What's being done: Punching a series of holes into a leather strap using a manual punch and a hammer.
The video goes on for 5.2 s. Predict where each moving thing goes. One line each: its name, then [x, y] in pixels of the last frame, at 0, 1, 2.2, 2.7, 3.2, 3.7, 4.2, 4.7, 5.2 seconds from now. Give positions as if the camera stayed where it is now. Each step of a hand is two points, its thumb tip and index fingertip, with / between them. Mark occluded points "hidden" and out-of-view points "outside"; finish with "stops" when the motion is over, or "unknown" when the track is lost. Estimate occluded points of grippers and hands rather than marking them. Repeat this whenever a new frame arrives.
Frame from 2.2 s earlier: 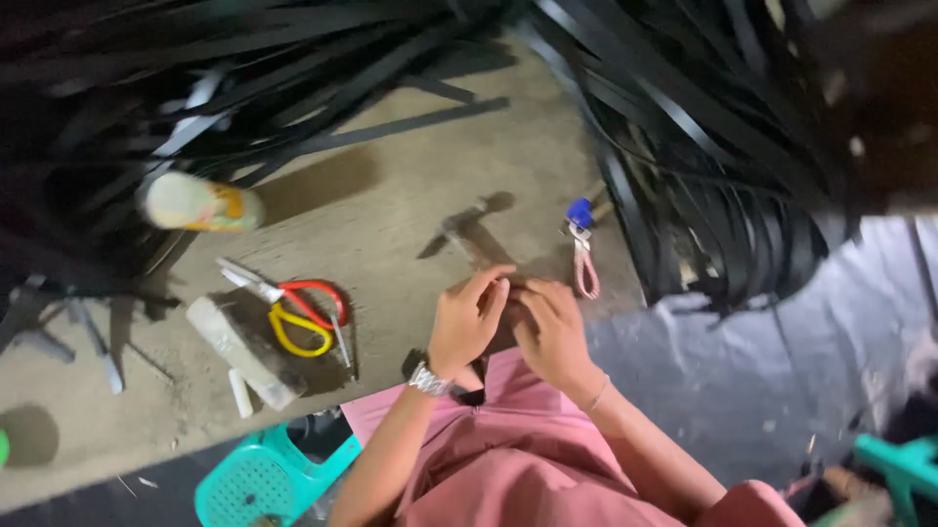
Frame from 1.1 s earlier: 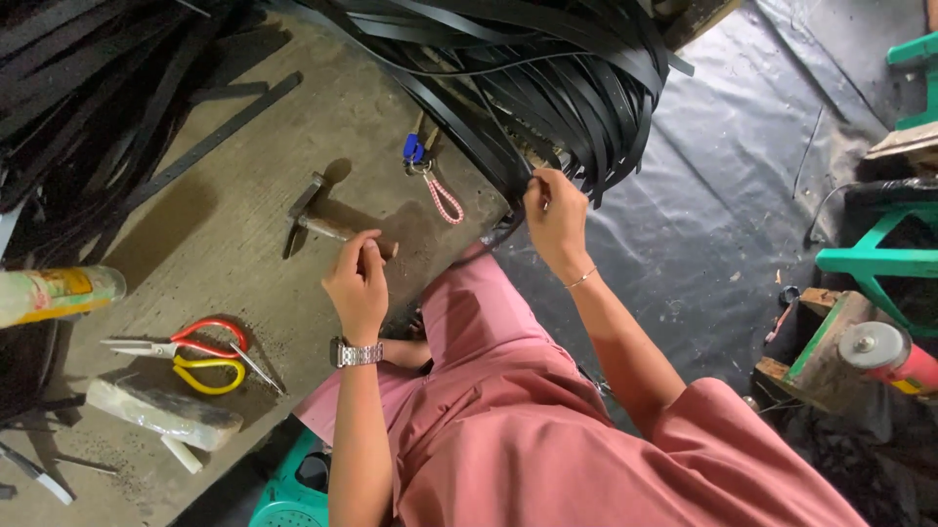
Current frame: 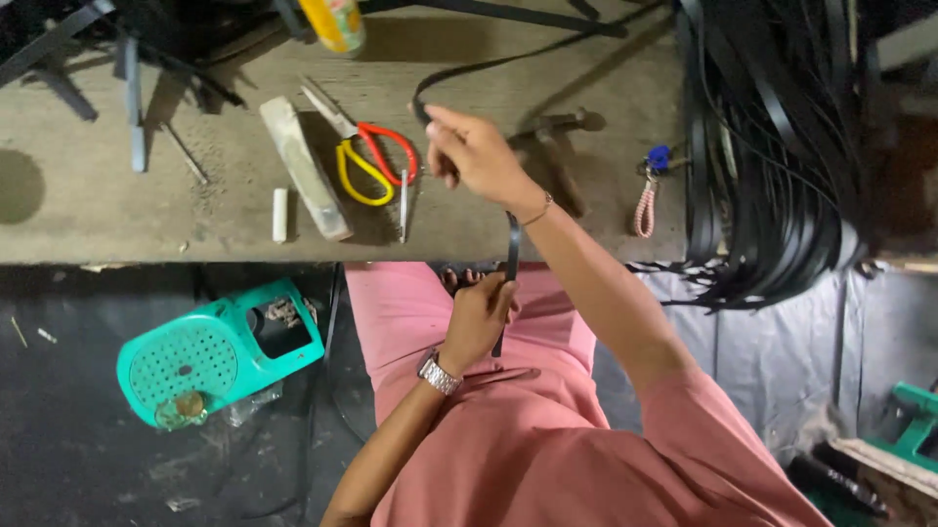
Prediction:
black leather strap: [428, 85] [406, 136] stops
thin metal hole punch: [403, 205] [411, 198] [526, 235] [503, 222] [493, 227] [493, 223] [494, 228] [500, 217] [492, 227]
small white wax stick: [280, 215] [280, 215] [491, 216] [488, 211] stops
left hand: [514, 281]/[513, 302] [391, 261]/[391, 282] [500, 230]/[485, 219] [482, 233]/[481, 216] stops
right hand: [431, 130]/[423, 102] [402, 190]/[413, 195] [529, 252]/[525, 228] [504, 229]/[496, 204] [500, 240]/[491, 221] [501, 225]/[494, 209] [501, 236]/[493, 221] [503, 226]/[498, 210] [502, 235]/[494, 219]

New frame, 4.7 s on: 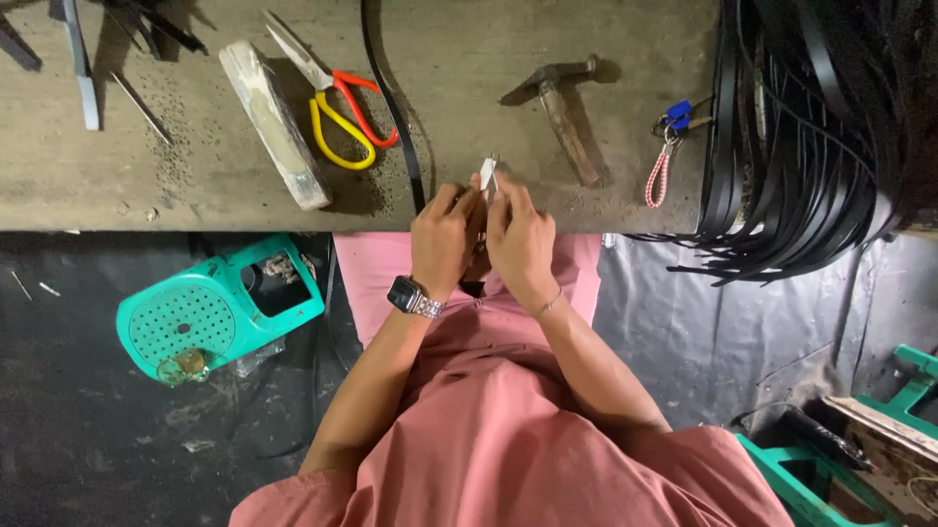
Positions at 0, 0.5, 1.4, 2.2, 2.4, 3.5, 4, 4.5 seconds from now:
thin metal hole punch: [495, 187] [487, 199] [491, 197] hidden hidden [505, 153] [482, 202] [456, 207]
small white wax stick: [487, 176] [485, 176] [485, 175] [485, 175] [486, 175] [484, 177] [240, 161] [252, 169]
left hand: [483, 199]/[480, 190] [482, 199]/[480, 185] [484, 195]/[481, 184] [484, 195]/[479, 194] [484, 198]/[479, 197] [485, 196]/[472, 191] [242, 180]/[236, 179] [250, 206]/[269, 219]
right hand: [498, 199]/[493, 180] [497, 209]/[489, 191] [501, 205]/[490, 192] [493, 194]/[489, 181] [496, 193]/[492, 183] [520, 174]/[502, 168] [495, 205]/[475, 208] [467, 213]/[457, 206]

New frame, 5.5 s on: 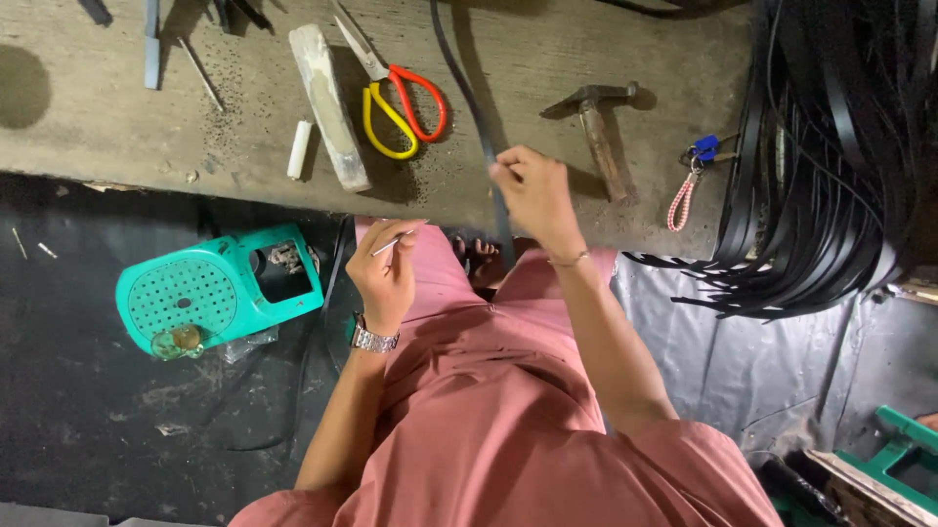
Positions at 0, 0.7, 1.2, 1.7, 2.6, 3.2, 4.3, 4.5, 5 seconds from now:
black leather strap: [472, 102] [484, 100] [490, 103] [502, 108] stops
thin metal hole punch: [391, 243] [451, 200] [454, 181] [471, 170] [482, 163] [486, 171] [501, 175] stops
wooden-handled hammer: [598, 133] [598, 133] [598, 133] [598, 133] [598, 133] [598, 133] [574, 188] [561, 170] [616, 135]
left hand: [405, 229]/[422, 225] [458, 194]/[469, 197] [461, 177]/[472, 182] [483, 168]/[485, 165] [492, 164]/[496, 164] [494, 174]/[499, 179] stops
right hand: [493, 171]/[496, 168] [533, 212]/[528, 191] [490, 208]/[495, 168] [496, 211]/[507, 171] [491, 210]/[505, 161] [490, 216]/[504, 163] [565, 225]/[588, 221] [566, 200]/[587, 214] [499, 196]/[499, 151]

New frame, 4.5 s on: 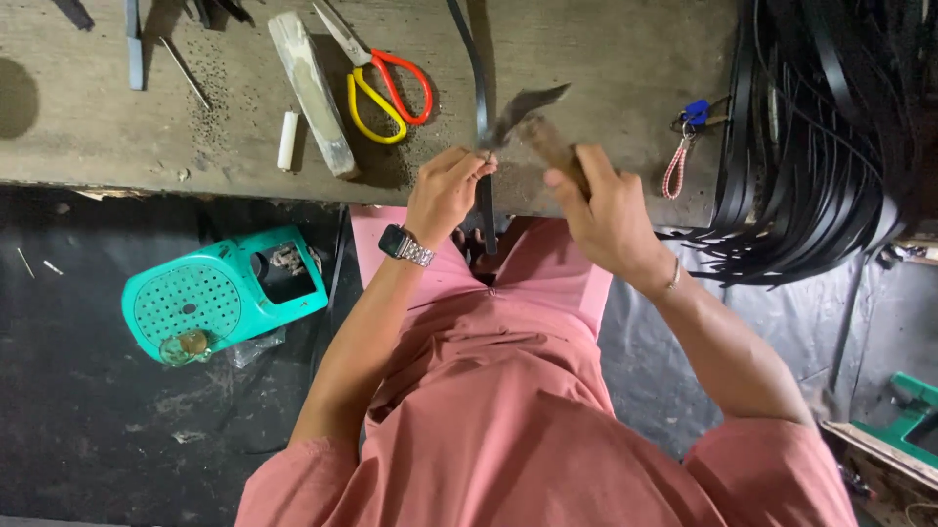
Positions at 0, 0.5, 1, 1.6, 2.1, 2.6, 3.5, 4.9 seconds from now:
thin metal hole punch: [488, 157] [489, 154] [465, 138] [473, 141] [480, 148] [487, 155] [491, 155] [473, 135]
wooden-handled hammer: [545, 142] [599, 105] [599, 105] [599, 105] [599, 105] [585, 110] [586, 103] [592, 103]
left hand: [492, 163]/[484, 168] [488, 159]/[487, 166] [478, 137]/[480, 147] [482, 144]/[487, 153] [487, 151]/[490, 159] [487, 160]/[488, 165] [487, 159]/[485, 169] [477, 141]/[487, 148]
right hand: [552, 171]/[574, 185] [488, 177]/[485, 131] [478, 199]/[487, 148] [478, 200]/[492, 148] [477, 199]/[494, 149] [584, 134]/[604, 133] [586, 121]/[602, 96] [477, 190]/[491, 142]

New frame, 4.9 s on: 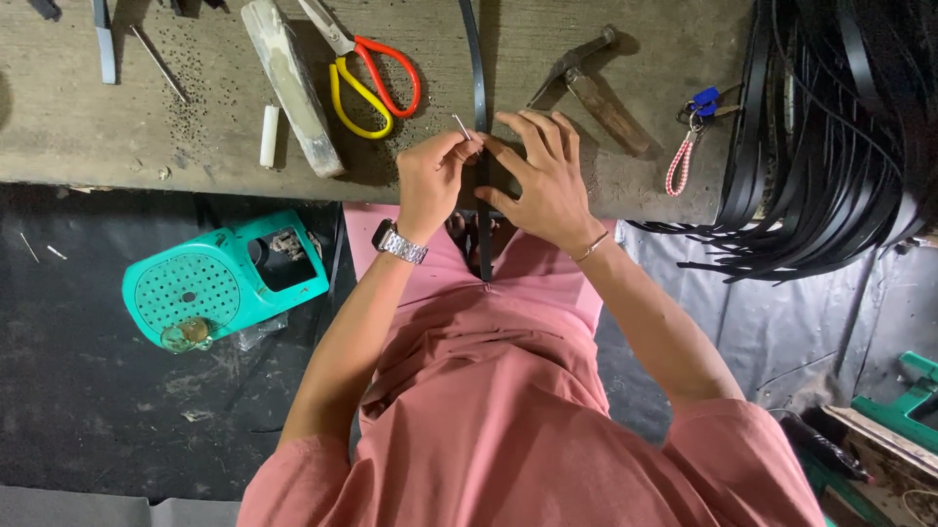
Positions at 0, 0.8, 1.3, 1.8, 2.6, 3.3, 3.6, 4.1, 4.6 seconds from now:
thin metal hole punch: [465, 132] [479, 146] [485, 146] [484, 147] [453, 133] [466, 130] [471, 134] [481, 139] [484, 139]
wooden-handled hammer: [592, 98] [583, 99] [566, 162] [601, 90] [595, 93] [595, 93] [595, 93] [598, 83] [559, 150]
left hand: [469, 138]/[480, 146] [474, 151]/[477, 157] [482, 154]/[483, 160] [482, 155]/[488, 153] [463, 135]/[469, 144] [475, 138]/[482, 145] [479, 140]/[484, 149] stops
right hand: [468, 190]/[484, 139] [583, 125]/[601, 115] [563, 201]/[575, 175] [594, 109]/[617, 86] [480, 185]/[476, 140] [479, 188]/[483, 131] [477, 189]/[482, 132] [591, 101]/[604, 87] [552, 182]/[566, 139]

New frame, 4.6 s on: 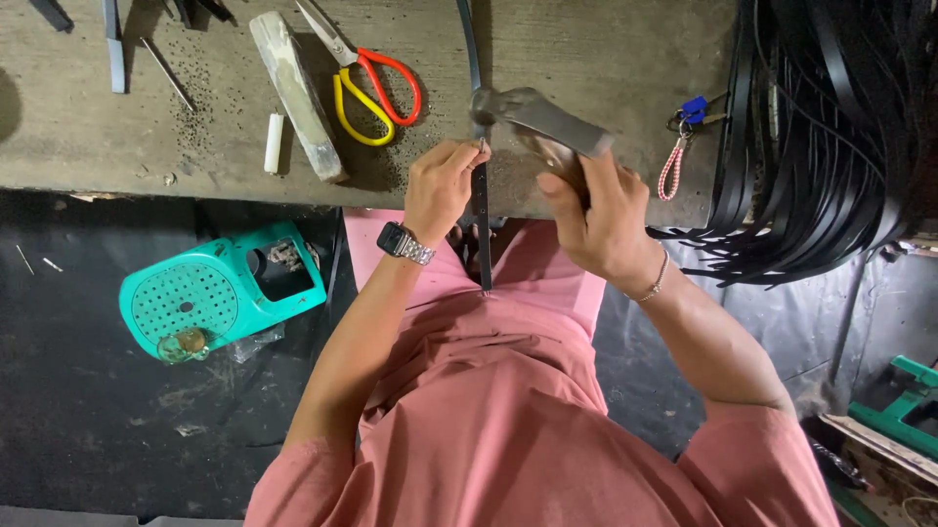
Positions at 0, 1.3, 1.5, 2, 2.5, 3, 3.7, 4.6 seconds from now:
black leather strap: [476, 82] [479, 96] [478, 100] stops
thin metal hole punch: [482, 145] [458, 132] [463, 132] [467, 132] [476, 139] [482, 140] [483, 139] [460, 127]
wooden-handled hammer: [555, 151] [591, 85] [591, 85] [591, 85] [591, 85] [553, 142] [585, 91] [595, 85]
left hand: [483, 150]/[482, 156] [467, 135]/[473, 143] [470, 136]/[477, 141] [472, 136]/[479, 145] [473, 150]/[483, 149] [472, 147]/[483, 153] [473, 145]/[483, 152] [468, 129]/[476, 140]
right hand: [549, 182]/[562, 142] [466, 183]/[481, 125] [466, 185]/[481, 128] [469, 186]/[480, 129] [548, 122]/[563, 94] [554, 176]/[566, 173] [581, 110]/[600, 92] [465, 187]/[478, 129]

